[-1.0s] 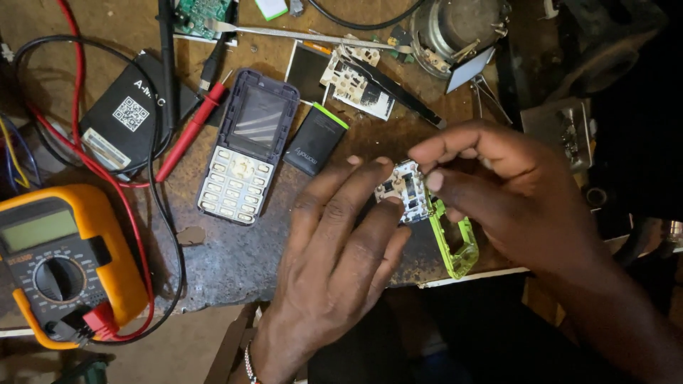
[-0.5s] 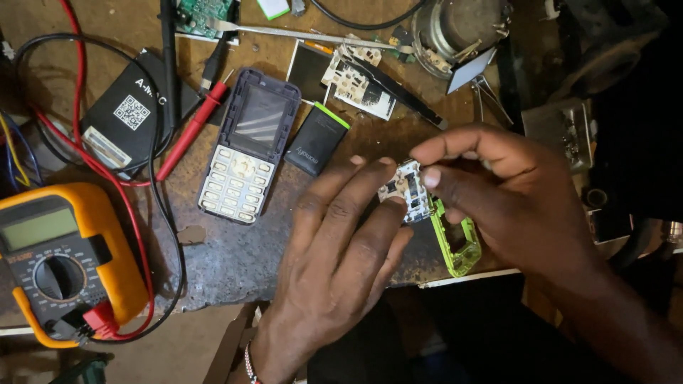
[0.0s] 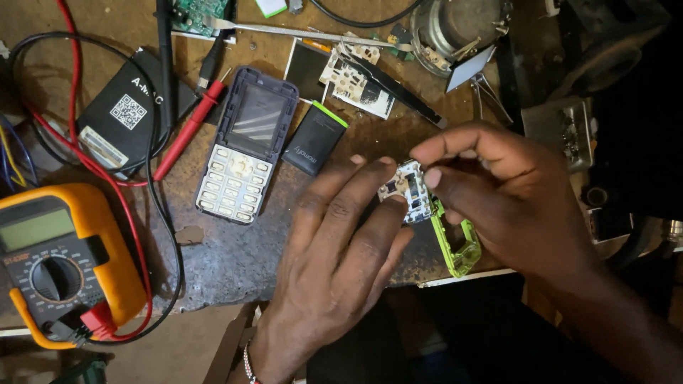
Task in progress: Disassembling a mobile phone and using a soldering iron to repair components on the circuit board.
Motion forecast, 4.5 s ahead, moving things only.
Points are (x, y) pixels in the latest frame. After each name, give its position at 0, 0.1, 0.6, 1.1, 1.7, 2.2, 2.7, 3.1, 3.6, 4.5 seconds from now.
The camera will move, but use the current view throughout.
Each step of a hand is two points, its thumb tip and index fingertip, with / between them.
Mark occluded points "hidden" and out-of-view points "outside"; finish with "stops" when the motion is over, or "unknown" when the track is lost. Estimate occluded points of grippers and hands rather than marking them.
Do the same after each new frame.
small white phone circuit board: (408, 192) (409, 192) (391, 189) (373, 209) (451, 343) (451, 343) (451, 343) (451, 343) (401, 234) (389, 224)
soldering iron with black handle: hidden hidden hidden hidden hidden hidden hidden (605, 338) (550, 298) (538, 291)
left hand: (413, 228)/(398, 205) (412, 231)/(399, 205) (403, 223)/(385, 189) (369, 249)/(361, 206) (356, 308)/(332, 250) (407, 325)/(389, 279) (315, 304)/(358, 291) (380, 272)/(382, 245) (394, 221)/(387, 203) (399, 237)/(400, 220)
right hand: (432, 175)/(418, 156) (433, 176)/(419, 156) (465, 177)/(454, 159) (477, 284)/(452, 247) outside outside unknown

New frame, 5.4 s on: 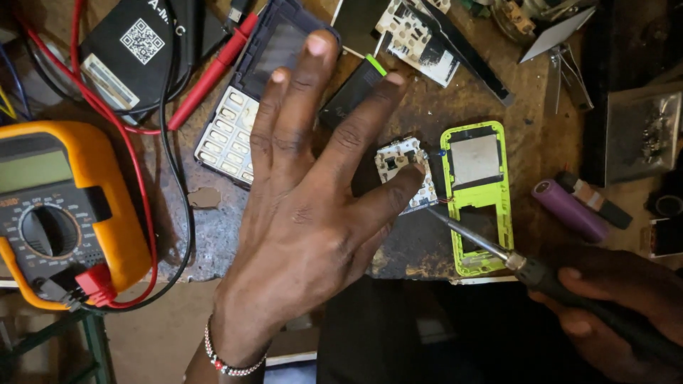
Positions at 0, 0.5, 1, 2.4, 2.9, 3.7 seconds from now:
small white phone circuit board: (407, 176) (405, 175) (403, 177) (397, 178) (393, 178) (390, 179)
left hand: (420, 193)/(417, 180) (418, 191)/(416, 174) (416, 191)/(415, 177) (411, 183)/(405, 165) (400, 176)/(404, 161) (393, 173)/(401, 160)
right hand: (574, 315)/(566, 266) (567, 317)/(565, 266) (570, 322)/(566, 269) (584, 318)/(578, 267) (582, 311)/(575, 263) (597, 316)/(577, 267)

